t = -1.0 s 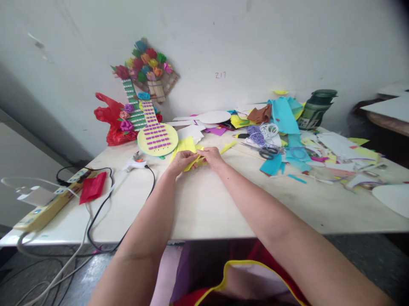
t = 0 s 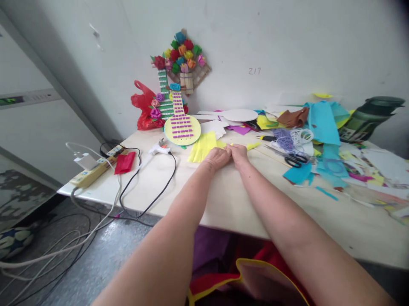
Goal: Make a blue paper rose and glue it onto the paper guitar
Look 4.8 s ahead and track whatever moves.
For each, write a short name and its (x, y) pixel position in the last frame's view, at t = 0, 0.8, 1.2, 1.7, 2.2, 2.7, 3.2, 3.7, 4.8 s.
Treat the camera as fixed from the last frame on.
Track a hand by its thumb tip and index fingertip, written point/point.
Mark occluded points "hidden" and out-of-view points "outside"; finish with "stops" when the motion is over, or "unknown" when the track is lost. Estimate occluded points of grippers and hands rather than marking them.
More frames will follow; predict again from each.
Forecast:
folded yellow paper strip: (226, 150) (227, 151) (229, 148) (229, 145) (226, 146) (252, 130) (250, 144) (247, 144) hidden
left hand: (226, 153)/(226, 150) (227, 150)/(221, 151) (229, 147)/(224, 152) (226, 148)/(219, 153) (222, 147)/(217, 151) (222, 143)/(220, 144) (219, 144)/(219, 145) (216, 144)/(217, 146) (201, 140)/(202, 139)
right hand: (225, 145)/(227, 149) (228, 142)/(226, 145) (230, 141)/(229, 144) (232, 139)/(232, 144) (229, 144)/(229, 141) (256, 135)/(256, 131) (256, 147)/(252, 145) (254, 147)/(250, 145) (234, 144)/(232, 144)

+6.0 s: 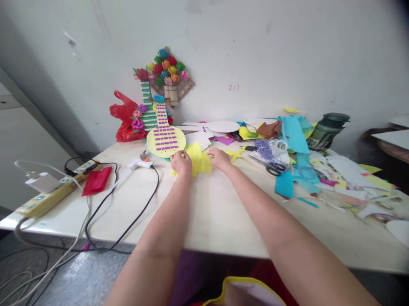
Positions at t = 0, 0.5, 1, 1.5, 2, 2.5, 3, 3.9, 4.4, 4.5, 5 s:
yellow paper square sheet: (196, 156) (195, 157) (199, 147) (204, 154) (209, 154) (210, 161) (210, 162) (212, 163) (212, 165) (211, 166) (215, 170)
left hand: (184, 152)/(186, 152) (186, 154)/(186, 152) (187, 157)/(187, 150) (194, 150)/(187, 143) (199, 150)/(201, 150) (202, 151)/(202, 152) (199, 152)/(201, 153) (200, 158)/(201, 154) (200, 158)/(200, 158) (200, 156)/(201, 158) (204, 162)/(202, 163)
right hand: (211, 156)/(206, 154) (200, 161)/(198, 156) (212, 152)/(206, 147) (218, 149)/(215, 145) (222, 149)/(220, 146) (222, 145)/(216, 147) (213, 154)/(213, 155) (216, 157)/(215, 153) (215, 158)/(215, 158) (214, 160)/(214, 159) (212, 162)/(213, 160)

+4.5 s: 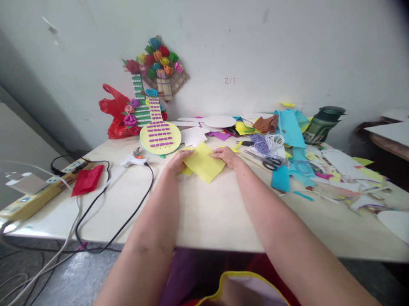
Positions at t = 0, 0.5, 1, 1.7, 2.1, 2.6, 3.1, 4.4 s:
left hand: (195, 153)/(197, 155) (200, 158)/(198, 160) stops

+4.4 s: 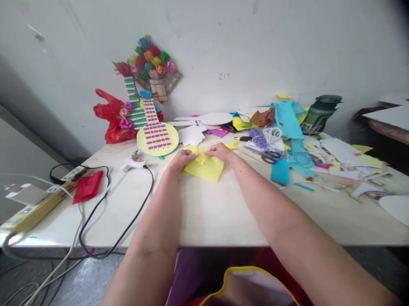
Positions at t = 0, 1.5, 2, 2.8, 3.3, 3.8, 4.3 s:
yellow paper square sheet: (204, 167) (202, 155) (202, 155) (201, 157) (201, 159) stops
left hand: (198, 156)/(191, 158) (197, 146)/(192, 152) (196, 146)/(194, 150) (195, 148)/(193, 153) (195, 149)/(193, 153) (195, 148)/(193, 152) (193, 146)/(194, 151)
right hand: (204, 154)/(206, 157) (210, 141)/(209, 145) (206, 147)/(209, 147) (206, 149)/(209, 150) (205, 151)/(203, 148) (206, 154)/(200, 150) (208, 155)/(200, 153)

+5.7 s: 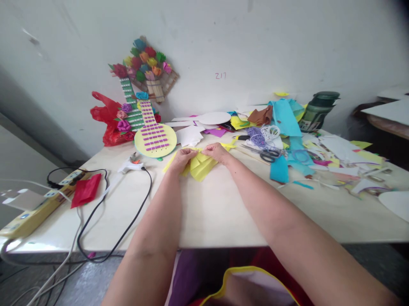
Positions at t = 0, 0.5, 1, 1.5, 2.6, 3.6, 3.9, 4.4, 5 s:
yellow paper square sheet: (202, 166) (201, 165) (199, 163) (200, 155) (201, 153) (202, 165) (202, 164) (203, 163) (203, 166)
left hand: (198, 152)/(196, 156) (197, 151)/(195, 156) (195, 148)/(193, 153) (193, 144)/(190, 150) (193, 143)/(191, 150) (197, 149)/(197, 155) (199, 149)/(197, 156) (200, 151)/(196, 157) (201, 153)/(195, 158)
right hand: (202, 152)/(204, 156) (201, 152)/(203, 155) (202, 151)/(204, 153) (208, 139)/(205, 145) (202, 150)/(203, 150) (202, 150)/(199, 148) (204, 149)/(200, 147) (206, 147)/(201, 146) (202, 148)/(206, 152)

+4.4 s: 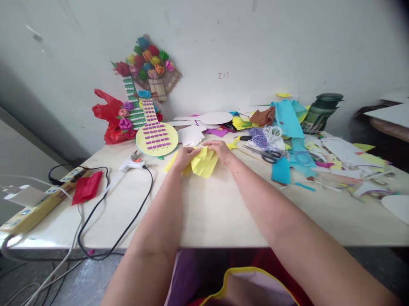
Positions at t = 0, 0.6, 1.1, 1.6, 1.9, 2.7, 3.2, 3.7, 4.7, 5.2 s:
left hand: (202, 151)/(198, 156) (202, 152)/(197, 158) (199, 147)/(196, 156) (201, 149)/(193, 157) (193, 144)/(192, 155) (199, 150)/(195, 154) (197, 147)/(195, 151) (195, 147)/(193, 152) stops
right hand: (208, 147)/(202, 145) (204, 147)/(208, 152) (204, 147)/(207, 150) (203, 150)/(205, 152) (203, 148)/(204, 150) (204, 147)/(206, 151) (204, 151)/(205, 150) (201, 152)/(203, 152) (204, 151)/(200, 146) (206, 151)/(201, 149)

